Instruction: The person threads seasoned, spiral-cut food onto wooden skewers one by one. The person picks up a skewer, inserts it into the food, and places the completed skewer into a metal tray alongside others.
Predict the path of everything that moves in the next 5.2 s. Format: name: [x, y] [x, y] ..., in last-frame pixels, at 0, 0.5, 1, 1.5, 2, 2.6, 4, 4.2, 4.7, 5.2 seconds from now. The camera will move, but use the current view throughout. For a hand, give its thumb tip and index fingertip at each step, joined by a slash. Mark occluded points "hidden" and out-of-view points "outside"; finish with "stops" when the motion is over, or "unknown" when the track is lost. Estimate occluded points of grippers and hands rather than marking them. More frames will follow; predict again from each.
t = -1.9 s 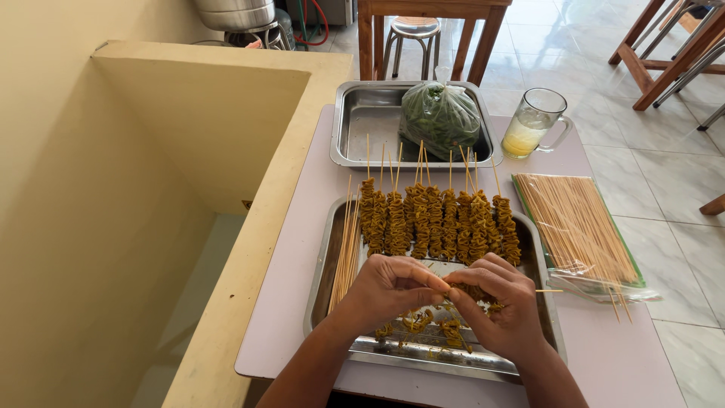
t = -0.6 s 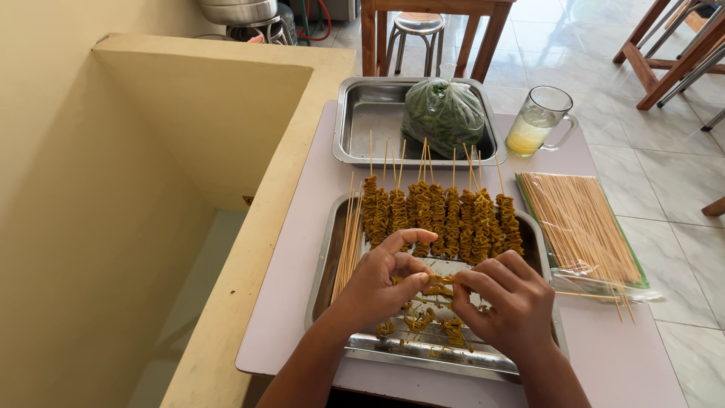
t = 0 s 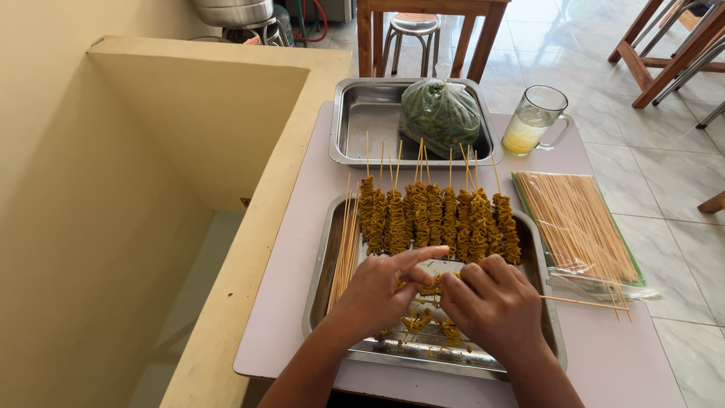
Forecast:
wooden skewer loaded with yellow seasoned food: [459, 287] [464, 289] [479, 291] [475, 287] [458, 280] [445, 272] [417, 251] [435, 266] [458, 278] [466, 278]
left hand: [414, 288]/[441, 247] [429, 291]/[441, 262] [444, 292]/[452, 276] [445, 293]/[454, 273] [438, 281]/[441, 270] [425, 260]/[424, 257] [411, 249]/[403, 210] [437, 285]/[429, 224] [433, 280]/[435, 270] [441, 285]/[443, 275]
right hand: [449, 282]/[450, 280] [449, 288]/[449, 284] [459, 290]/[457, 281] [454, 289]/[455, 274] [476, 284]/[448, 250] [444, 296]/[451, 236] [440, 284]/[443, 233] [437, 286]/[437, 241] [447, 292]/[447, 258] [449, 274]/[457, 265]

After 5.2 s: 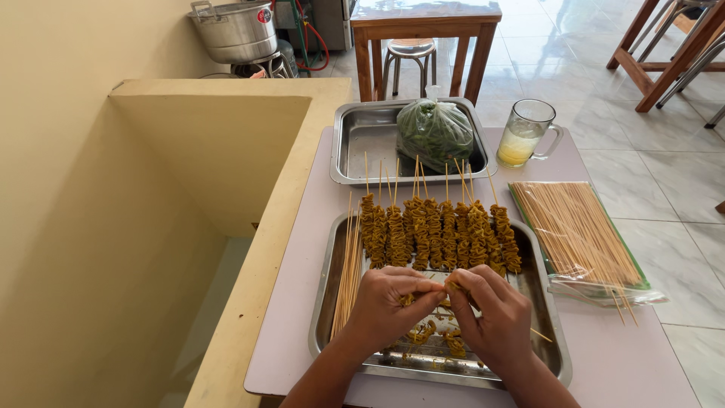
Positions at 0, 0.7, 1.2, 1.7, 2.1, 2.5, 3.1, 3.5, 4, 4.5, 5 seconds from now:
wooden skewer loaded with yellow seasoned food: [464, 289] [492, 269] [457, 298] [433, 328] [439, 329] [426, 282] [416, 255] [415, 252] [409, 249] [407, 250] [405, 258]
left hand: [440, 297]/[442, 286] [442, 311]/[448, 285] [453, 308]/[455, 284] [421, 265]/[419, 246] [400, 251]/[397, 234] [362, 236]/[366, 214] [425, 271]/[415, 233] [431, 281]/[422, 234] [423, 272]/[410, 226] [414, 264]/[402, 227] [410, 259]/[413, 250]
right hand: [448, 285]/[455, 276] [475, 266]/[485, 246] [444, 299]/[462, 239] [469, 326]/[472, 321] [492, 335]/[488, 338] [468, 301]/[468, 296] [444, 300]/[446, 296] [442, 297]/[444, 293] [439, 298]/[437, 292] stops

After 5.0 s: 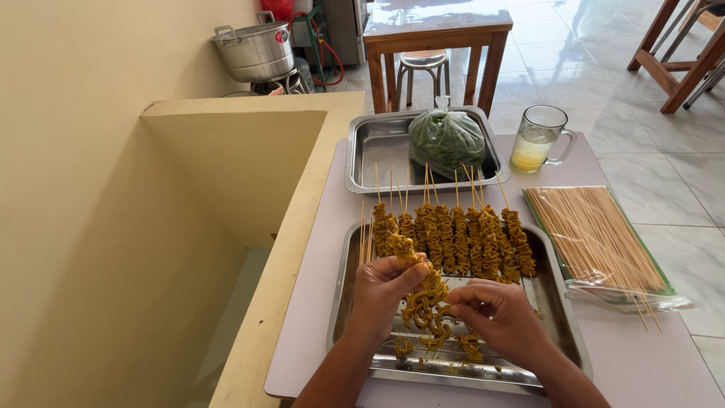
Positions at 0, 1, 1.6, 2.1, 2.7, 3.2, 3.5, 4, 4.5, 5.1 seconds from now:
left hand: [422, 267]/[424, 258] [390, 249]/[399, 240] [371, 245]/[371, 228] [380, 248]/[378, 236] [370, 248]/[367, 236] [387, 253]/[386, 243] [385, 249]/[383, 235] [410, 265]/[386, 220] [395, 255]/[387, 229] [390, 253]/[376, 227]
right hand: [452, 310]/[448, 305] [450, 312]/[447, 305] [455, 307]/[450, 300] [459, 303]/[456, 293] [462, 301]/[457, 289] [469, 295]/[463, 283] [468, 294]/[466, 285] [463, 295]/[460, 287] [457, 301]/[454, 291] [456, 302]/[452, 290]

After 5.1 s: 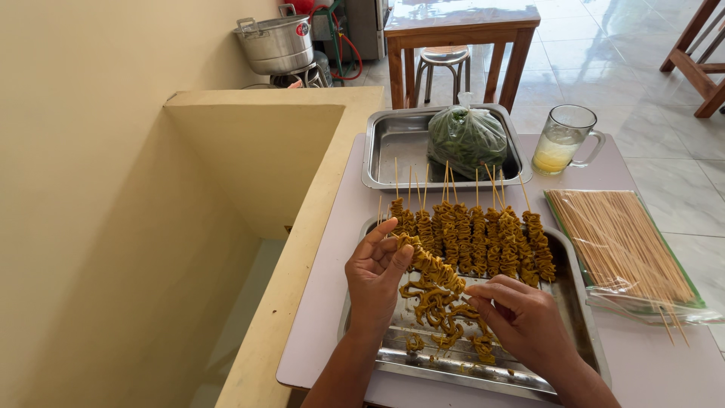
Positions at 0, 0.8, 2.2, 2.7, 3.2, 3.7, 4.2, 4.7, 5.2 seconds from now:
wooden skewer loaded with yellow seasoned food: [433, 264] [432, 264] [527, 274] [477, 243] [467, 240] [473, 243] stops
bare wooden skewer: hidden hidden hidden hidden hidden hidden [380, 292] [481, 257] [548, 313]
left hand: [408, 250]/[395, 223] [411, 254]/[387, 218] [398, 250]/[368, 218] [387, 244]/[360, 216] [381, 242]/[356, 214] [301, 250]/[284, 237] [307, 248]/[296, 233] [394, 243]/[395, 234] [468, 317]/[467, 311]
right hand: [474, 302]/[470, 290] [477, 299]/[471, 287] [586, 289]/[582, 285] [487, 216]/[482, 214] [479, 208]/[468, 206] [400, 295]/[385, 291] [388, 293]/[383, 290] [475, 259]/[471, 252] [553, 303]/[555, 294]

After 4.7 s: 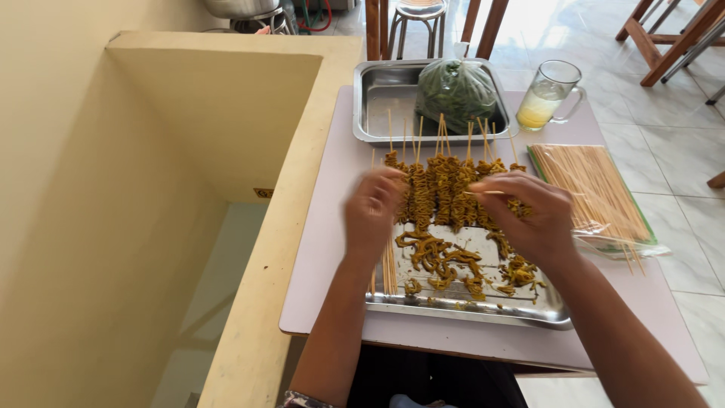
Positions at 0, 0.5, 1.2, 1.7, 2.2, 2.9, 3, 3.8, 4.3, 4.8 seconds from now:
bare wooden skewer: [489, 193] [544, 244] [528, 228] [524, 220] [541, 217] [526, 186] [518, 217] [512, 232] [522, 230] [515, 226]
strip of yellow seasoned food: hidden [469, 256] [487, 218] [495, 236] [520, 230] [458, 216] [451, 206] [474, 229] stops
left hand: [398, 185]/[399, 176] [464, 255]/[462, 251] [479, 221]/[480, 213] [480, 255]/[485, 229] [469, 268]/[473, 259] [468, 223]/[476, 219] [471, 216]/[475, 205] [491, 242]/[487, 193] [476, 228]/[474, 223] [475, 228]/[475, 223]
right hand: [482, 195]/[480, 188] [549, 235]/[552, 227] [511, 236]/[500, 230] [497, 236]/[491, 226] [532, 214]/[529, 205] [506, 228]/[508, 189] [490, 230]/[490, 212] [481, 237]/[474, 228] [484, 234]/[481, 221] [483, 234]/[477, 221]

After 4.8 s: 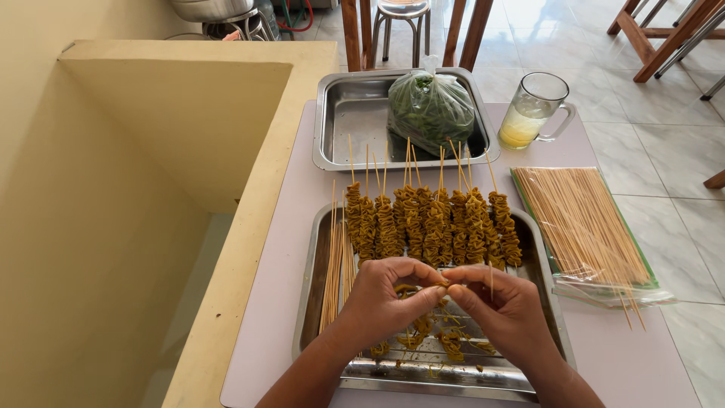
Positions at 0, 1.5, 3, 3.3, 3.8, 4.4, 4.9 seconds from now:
bare wooden skewer: [492, 283] [507, 299] [501, 295] [501, 296] [499, 292] [493, 282] [501, 291]
strip of yellow seasoned food: [443, 287] [443, 281] [443, 290] [444, 290] [438, 282] [439, 274] [425, 263]
left hand: [440, 294]/[441, 285] [440, 292]/[442, 282] [441, 289]/[447, 279] [446, 292]/[447, 282] [442, 286]/[449, 270] [431, 283]/[436, 275] [422, 268]/[420, 258]
right hand: [454, 292]/[447, 275] [459, 295]/[454, 289] [451, 297]/[449, 286] [451, 296]/[451, 284] [452, 291]/[452, 285] [452, 292]/[454, 260] [455, 286]/[458, 252]

